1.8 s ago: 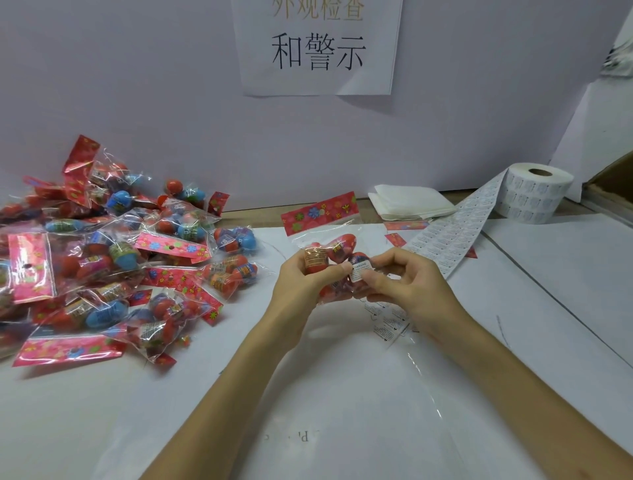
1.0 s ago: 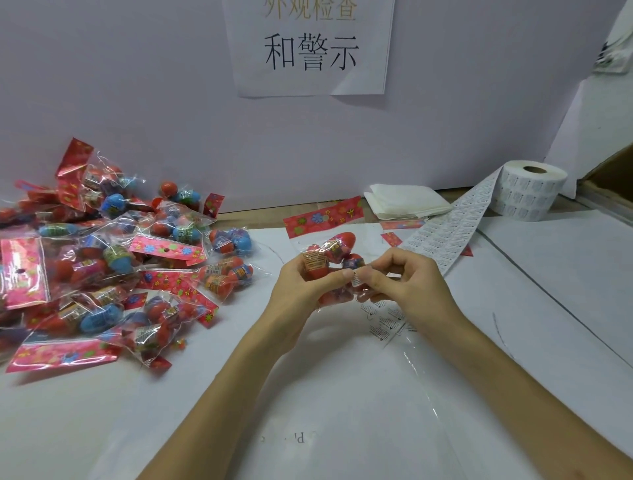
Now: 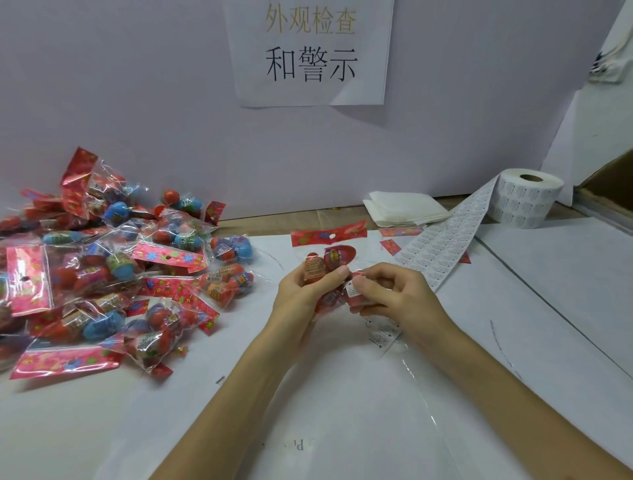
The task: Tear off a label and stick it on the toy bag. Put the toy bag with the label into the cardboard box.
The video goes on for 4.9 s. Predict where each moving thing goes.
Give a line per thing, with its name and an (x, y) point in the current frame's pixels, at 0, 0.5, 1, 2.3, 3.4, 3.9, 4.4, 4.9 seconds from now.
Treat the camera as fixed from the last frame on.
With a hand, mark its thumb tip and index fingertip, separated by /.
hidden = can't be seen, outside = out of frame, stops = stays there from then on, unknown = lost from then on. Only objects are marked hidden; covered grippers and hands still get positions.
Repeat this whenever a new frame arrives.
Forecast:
clear toy bag with red header: (334, 271) (332, 263) (335, 262) (337, 262) (352, 272) (378, 286) (371, 293) (486, 246)
small white label: (352, 288) (353, 280) (354, 281) (358, 283) (362, 304) (384, 317) (339, 314) hidden
left hand: (349, 271)/(344, 263) (350, 275)/(340, 257) (358, 278)/(351, 258) (353, 278)/(346, 259) (359, 298)/(355, 275) (372, 296)/(367, 276) (356, 283)/(347, 263) (329, 296)/(338, 291)
right hand: (355, 279)/(352, 281) (360, 270)/(349, 274) (359, 273)/(355, 279) (365, 274)/(357, 282) (364, 277)/(360, 260) (374, 267)/(377, 265) (372, 282)/(368, 260) (497, 240)/(489, 233)

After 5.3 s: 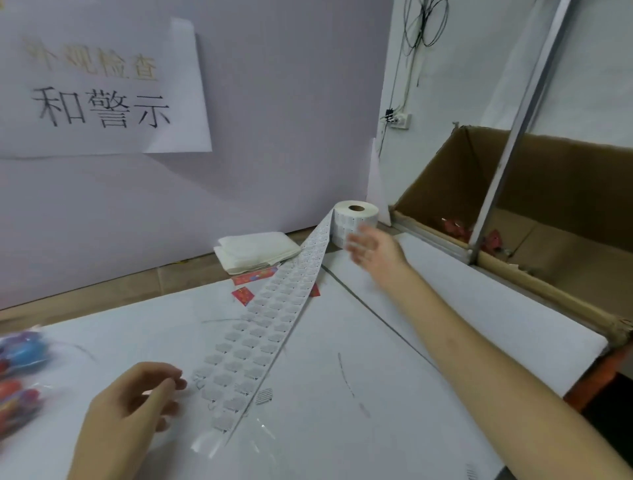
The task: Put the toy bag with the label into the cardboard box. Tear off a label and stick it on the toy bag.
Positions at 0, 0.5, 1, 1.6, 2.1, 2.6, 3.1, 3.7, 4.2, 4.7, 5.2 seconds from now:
clear toy bag with red header: (15, 406) (15, 406) (15, 406) (15, 406) (15, 406) (15, 406) (15, 406) (15, 406) (15, 406) (15, 406) (30, 394)
small white label: hidden hidden hidden hidden hidden (198, 380) (227, 329) (202, 330) (184, 334) (197, 344) (193, 322)
strip of white labels: (277, 307) (277, 307) (277, 307) (248, 305) (250, 303) (248, 305) (244, 305) stops
left hand: (168, 386)/(180, 381) (134, 383)/(148, 359) (181, 391)/(171, 374) (158, 380)/(168, 365) (181, 395)/(183, 361) (181, 397)/(181, 363) (160, 389)/(140, 350) (165, 353)/(205, 335) (151, 346)/(188, 335) (133, 354)/(148, 338) (18, 413)/(7, 377)
right hand: (356, 237)/(350, 232) (189, 380)/(173, 367) (188, 405)/(181, 358) (191, 378)/(193, 356) (188, 378)/(198, 365) (201, 374)/(199, 376) (234, 322)/(229, 325) (216, 328)/(212, 318) (210, 330)/(199, 326) (196, 349)/(201, 347) (215, 326)/(201, 326)

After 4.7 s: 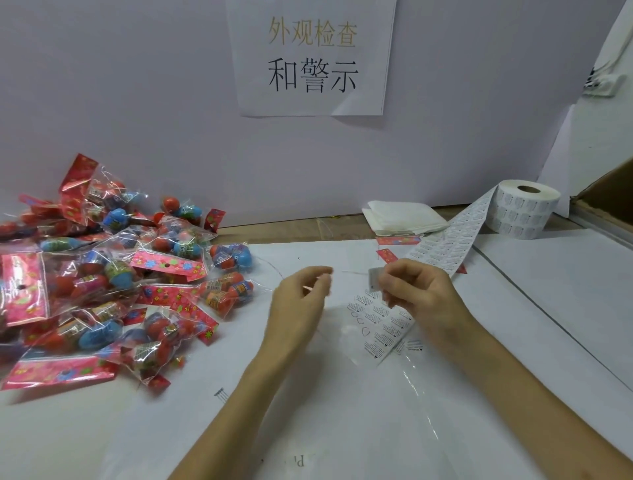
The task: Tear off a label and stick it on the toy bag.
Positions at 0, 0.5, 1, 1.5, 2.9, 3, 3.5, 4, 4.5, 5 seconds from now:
clear toy bag with red header: (219, 299) (228, 290) (324, 307) (348, 259) (358, 304) (355, 304) (351, 300) (349, 291) (309, 256) (322, 262)
small white label: (376, 279) (372, 261) (365, 234) (392, 238) hidden hidden hidden hidden (378, 246) (356, 254)
left hand: (321, 275)/(329, 267) (245, 294)/(240, 269) (314, 281)/(324, 265) (322, 257)/(321, 259) (356, 296)/(357, 301) (352, 295)/(356, 299) (352, 284)/(353, 296) (363, 310)/(359, 303) (331, 276)/(330, 268) (347, 284)/(347, 276)
right hand: (374, 283)/(380, 282) (392, 268)/(378, 267) (365, 262)/(360, 240) (380, 267)/(390, 241) (358, 293)/(368, 252) (358, 291)/(368, 254) (362, 284)/(367, 259) (370, 266)/(378, 244) (386, 258)/(382, 249) (356, 284)/(359, 256)

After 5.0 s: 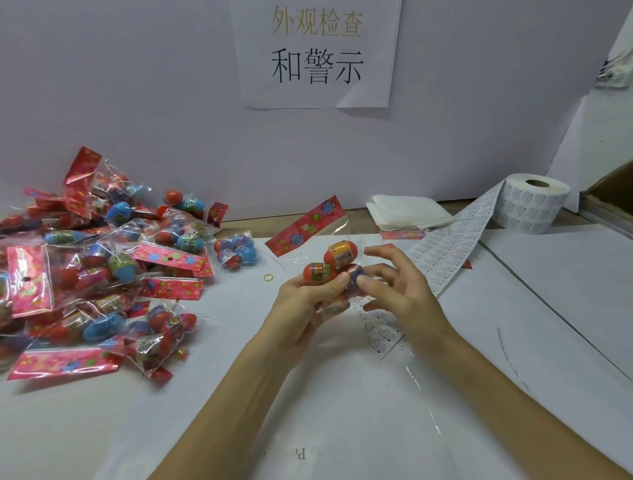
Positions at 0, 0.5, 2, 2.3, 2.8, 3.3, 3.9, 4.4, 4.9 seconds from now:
clear toy bag with red header: (324, 255) (329, 259) (349, 306) (360, 300) (343, 294) (328, 273) (306, 257) stops
small white label: (360, 247) (366, 246) (371, 246) (385, 240) (373, 243) (385, 236) (344, 260) stops
left hand: (350, 278)/(350, 270) (349, 281)/(349, 273) (362, 287)/(365, 296) (375, 289)/(377, 300) (353, 281)/(357, 285) (346, 268)/(340, 266) (325, 256)/(330, 250) (334, 260)/(330, 248) (332, 264)/(327, 252)
right hand: (360, 278)/(362, 250) (352, 282)/(370, 247) (363, 279)/(371, 253) (373, 270)/(385, 243) (359, 278)/(371, 247) (394, 253)/(387, 241) (376, 266)/(346, 266) (374, 270)/(343, 265) (372, 272)/(342, 265)

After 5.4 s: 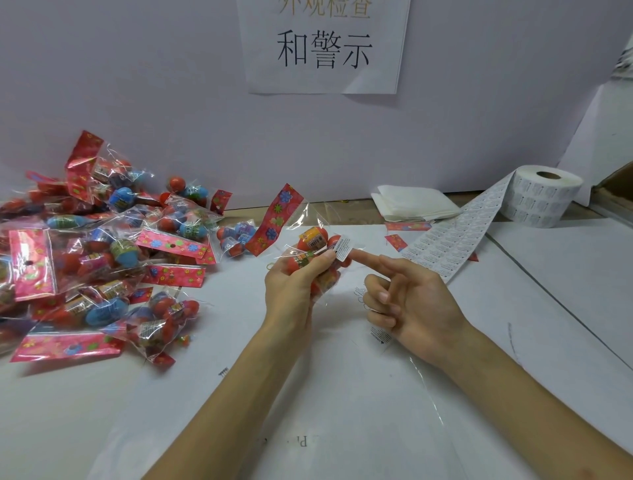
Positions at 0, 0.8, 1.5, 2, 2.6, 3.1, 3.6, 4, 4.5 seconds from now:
clear toy bag with red header: (304, 243) (300, 244) (300, 243) (304, 243) (306, 245) (315, 244) (315, 244) (319, 243) (340, 253)
small white label: (343, 248) (338, 249) (337, 252) (342, 253) (345, 248) (352, 247) (351, 254) (357, 253) (373, 276)
left hand: (332, 249)/(323, 240) (327, 250)/(319, 242) (326, 252)/(312, 243) (331, 250)/(315, 244) (335, 254)/(324, 248) (343, 254)/(333, 246) (343, 255)/(336, 246) (345, 253)/(330, 245) (365, 272)/(357, 257)
right hand: (375, 263)/(343, 255) (372, 265)/(340, 257) (367, 271)/(347, 249) (378, 268)/(355, 251) (364, 270)/(341, 258) (372, 264)/(346, 252) (368, 262)/(345, 244) (384, 254)/(366, 236) (369, 260)/(366, 262)

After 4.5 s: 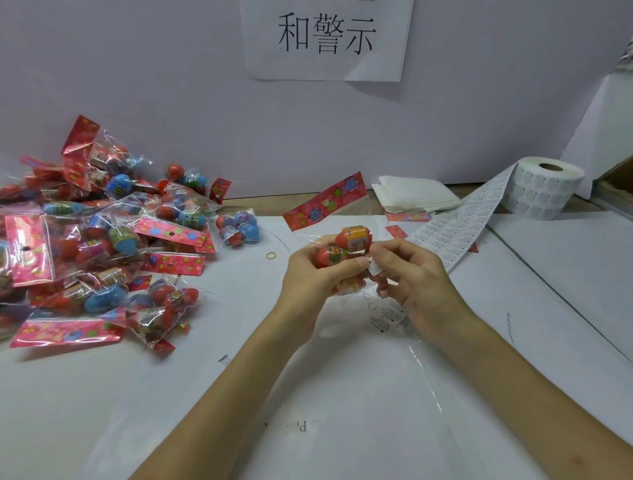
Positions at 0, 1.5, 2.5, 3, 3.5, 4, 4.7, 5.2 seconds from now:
left hand: (365, 261)/(358, 246) (372, 274)/(363, 250) (370, 280)/(364, 252) (352, 266)/(350, 245) (367, 263)/(355, 244) (364, 266)/(354, 244) (359, 263)/(347, 245) (363, 266)/(352, 246)
right hand: (371, 248)/(367, 251) (371, 260)/(364, 259) (359, 261)/(366, 255) (363, 256)/(359, 248) (370, 254)/(365, 257) (370, 255)/(365, 257) (363, 273)/(359, 253) (373, 256)/(362, 256)

